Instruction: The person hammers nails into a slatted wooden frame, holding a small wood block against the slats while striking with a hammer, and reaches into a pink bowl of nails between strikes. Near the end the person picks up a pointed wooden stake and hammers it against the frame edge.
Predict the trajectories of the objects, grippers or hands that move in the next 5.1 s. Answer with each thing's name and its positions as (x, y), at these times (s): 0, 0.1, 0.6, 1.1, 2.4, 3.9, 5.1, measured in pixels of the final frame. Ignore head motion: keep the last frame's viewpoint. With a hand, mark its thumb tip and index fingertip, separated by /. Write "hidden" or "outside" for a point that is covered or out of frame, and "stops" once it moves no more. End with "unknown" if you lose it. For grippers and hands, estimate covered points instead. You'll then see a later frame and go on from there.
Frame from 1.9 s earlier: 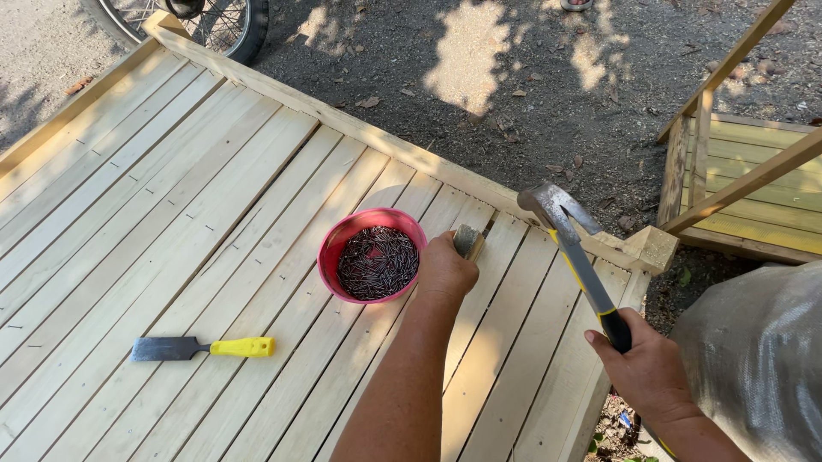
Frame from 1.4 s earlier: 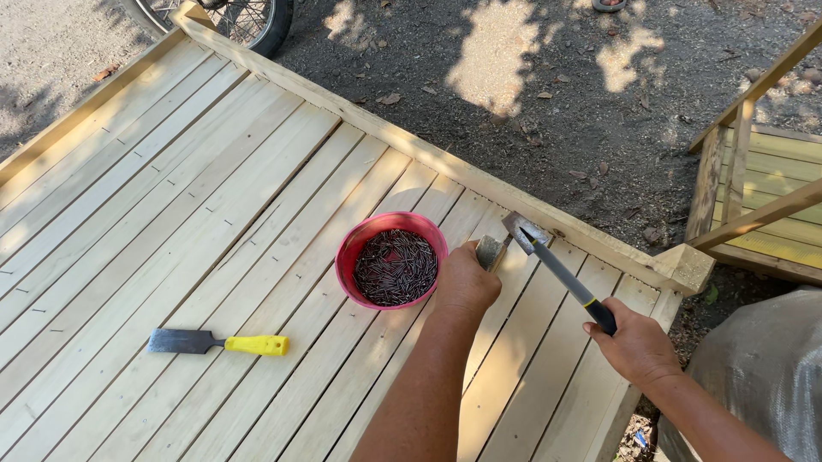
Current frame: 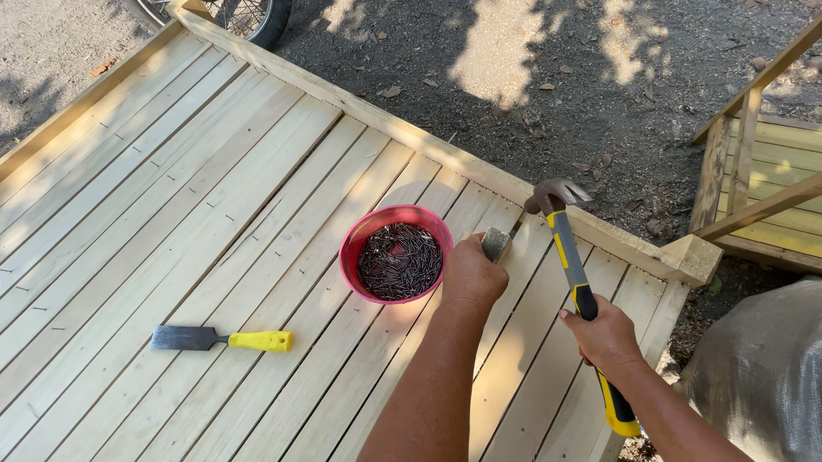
claw hammer with yellow, grey and black handle: (577, 280) (589, 272) (602, 281) (596, 274) (557, 364) (553, 451) hidden
pointed wooden wedge: (496, 244) (496, 244) (493, 248) (491, 251) (414, 366) outside (445, 458)
left hand: (492, 269)/(492, 238) (493, 268)/(490, 239) (489, 270)/(486, 239) (488, 272)/(488, 242) (414, 408)/(397, 372) outside/(404, 461) outside/(430, 457)
right hand: (561, 314)/(577, 323) (563, 312)/(580, 323) (569, 323)/(584, 332) (569, 313)/(586, 326) (555, 415)/(568, 415) outside unknown

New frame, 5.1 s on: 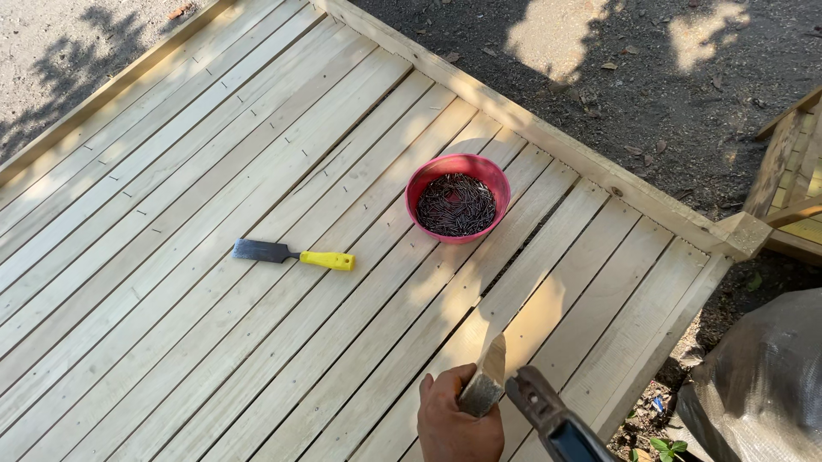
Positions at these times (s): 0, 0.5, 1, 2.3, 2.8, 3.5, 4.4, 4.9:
claw hammer with yellow, grey and black handle: hidden hidden (505, 436) (579, 360) (561, 364) (556, 359) (550, 358) (552, 310)
pointed wooden wedge: (488, 375) (495, 366) (494, 366) (494, 378) (494, 377) (458, 319) (471, 246) (471, 223)
left hand: (496, 397)/(475, 373) (500, 404)/(475, 377) (483, 401)/(471, 380) (492, 407)/(474, 374) (493, 407)/(477, 364) (470, 351)/(444, 305) (470, 274)/(456, 245) (470, 235)/(459, 219)

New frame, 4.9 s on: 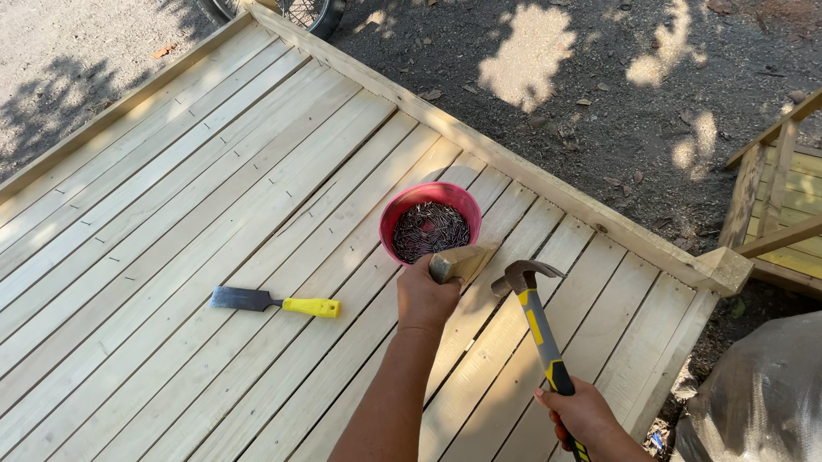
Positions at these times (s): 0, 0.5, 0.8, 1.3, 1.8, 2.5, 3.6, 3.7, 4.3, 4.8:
claw hammer with yellow, grey and black handle: (547, 349) (551, 333) (550, 312) (548, 361) (552, 354) (531, 334) (532, 388) (533, 392) (521, 376) (526, 381)
pointed wooden wedge: (462, 264) (477, 251) (464, 249) (464, 272) (434, 322) (427, 312) (428, 291) (427, 290) (435, 286) (453, 285)
left hand: (462, 277)/(450, 260) (471, 266)/(474, 249) (451, 257)/(451, 247) (454, 302)/(455, 274) (418, 365)/(418, 326) (412, 345)/(418, 308) (407, 318)/(419, 288) (407, 317)/(417, 290) (414, 309)/(421, 281) (458, 305)/(450, 289)
right hand: (536, 391)/(549, 402) (535, 373)/(549, 386) (533, 348)/(548, 361) (551, 418)/(565, 414) (534, 387)/(546, 401) (523, 378)/(545, 384) (538, 445)/(549, 426) (535, 438)/(547, 417) (538, 424)/(547, 406) (539, 427)/(547, 407)

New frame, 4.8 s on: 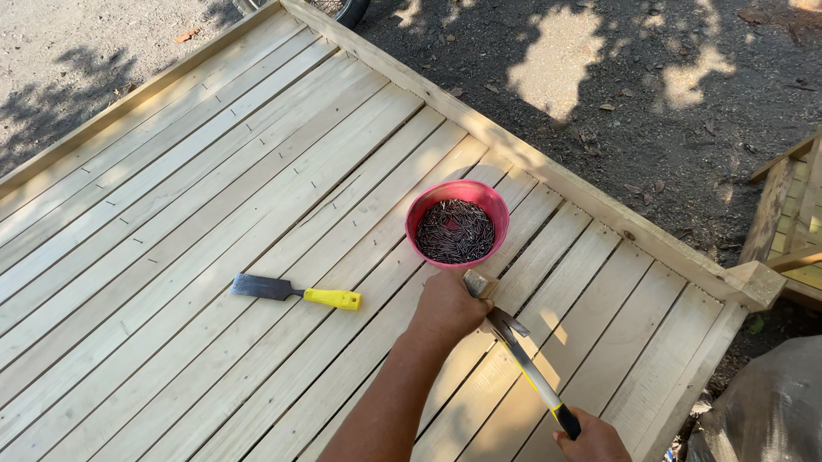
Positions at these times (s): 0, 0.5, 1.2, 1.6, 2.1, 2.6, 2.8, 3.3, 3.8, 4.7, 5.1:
claw hammer with yellow, grey and black handle: (541, 385) (599, 339) (630, 313) (638, 304) (641, 306) (613, 280) (621, 286) (624, 288) (634, 289) (615, 292) (627, 278)
pointed wooden wedge: (480, 285) (526, 242) (534, 235) (545, 246) (538, 274) (539, 263) (541, 264) (511, 271) (498, 266) (506, 262) (509, 262)
left hand: (486, 305)/(477, 289) (539, 259)/(525, 238) (524, 254)/(536, 229) (550, 264)/(536, 236) (549, 300)/(529, 267) (540, 283)/(530, 256) (543, 287)/(533, 258) (526, 298)/(502, 268) (510, 294)/(483, 264) (517, 292)/(493, 257) (515, 287)/(494, 258)
right hand: (554, 432)/(561, 412) (604, 387)/(617, 372) (625, 355)/(638, 357) (629, 346)/(644, 352) (631, 345)/(643, 351) (606, 318)/(617, 322) (612, 321)/(621, 322) (642, 326)/(655, 324) (679, 300)/(669, 292) (633, 325)/(649, 324) (622, 308)/(637, 315)

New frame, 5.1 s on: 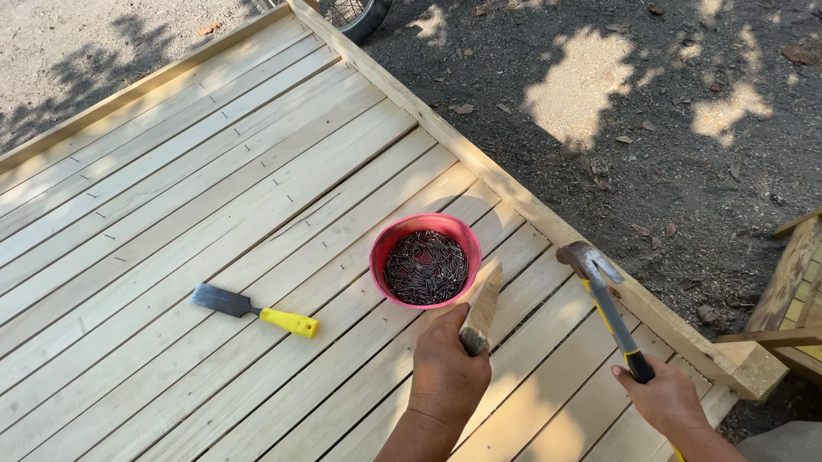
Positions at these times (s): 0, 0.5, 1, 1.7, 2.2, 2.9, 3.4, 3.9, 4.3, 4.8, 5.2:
claw hammer with yellow, grey and black handle: (620, 334) (615, 322) (605, 396) (630, 337) (625, 324) (620, 312) (608, 326) (589, 328) (586, 340) stops
left hand: (482, 342)/(465, 305) (481, 342)/(466, 305) (476, 345)/(464, 307) (475, 342)/(462, 303) (483, 340)/(472, 297) (481, 342)/(468, 302) (470, 343)/(455, 325) (435, 299)/(438, 295) (443, 290)/(443, 278) (442, 273)/(439, 273) (432, 270)/(428, 258)
right hand: (610, 367)/(626, 376) (608, 364)/(624, 373) (647, 402)/(639, 384) (673, 360)/(667, 349) (621, 354)/(636, 363) (606, 345)/(624, 351) (597, 357)/(617, 364) (579, 357)/(597, 365) (577, 367)/(597, 374) stops

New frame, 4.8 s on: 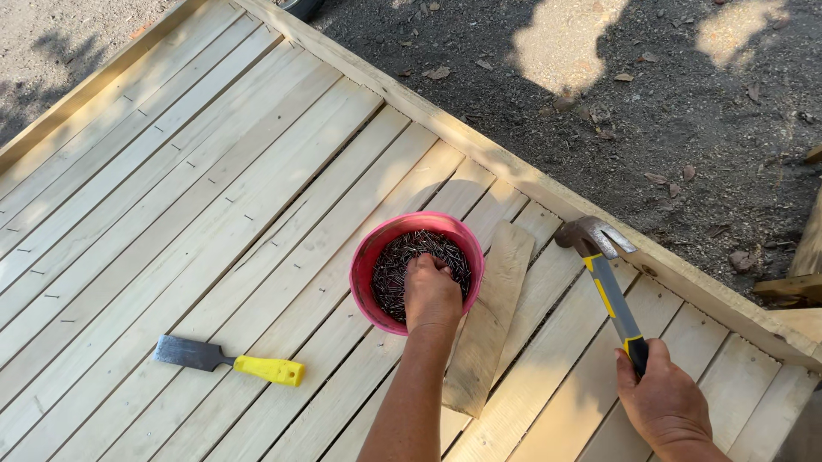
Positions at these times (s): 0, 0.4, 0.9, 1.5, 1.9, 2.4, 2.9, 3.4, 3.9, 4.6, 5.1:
claw hammer with yellow, grey and black handle: (623, 320) (623, 318) (642, 339) (643, 372) (646, 375) (657, 368) (639, 326) (640, 324) (645, 324) (637, 307) (649, 321)
small steel nail: hidden (426, 260) (471, 240) (554, 244) (549, 245) (555, 241) (553, 239) (555, 244) (555, 247) hidden hidden
left hand: (444, 267)/(440, 267) (432, 265)/(425, 251) (474, 233)/(475, 229) (555, 240)/(553, 238) (553, 239)/(551, 238) (562, 242)/(557, 240) (564, 244)/(559, 244) (561, 244)/(558, 244) (560, 245)/(560, 245) (545, 289)/(541, 272) (538, 291)/(541, 278)
right hand: (618, 354)/(642, 358) (614, 354)/(638, 357) (644, 380)/(665, 385) (646, 423)/(663, 413) (645, 424)/(663, 414) (649, 414)/(670, 412) (641, 372)/(664, 378) (642, 374)/(667, 379) (650, 373)/(676, 376) (646, 345)/(671, 346) (676, 353)/(698, 348)

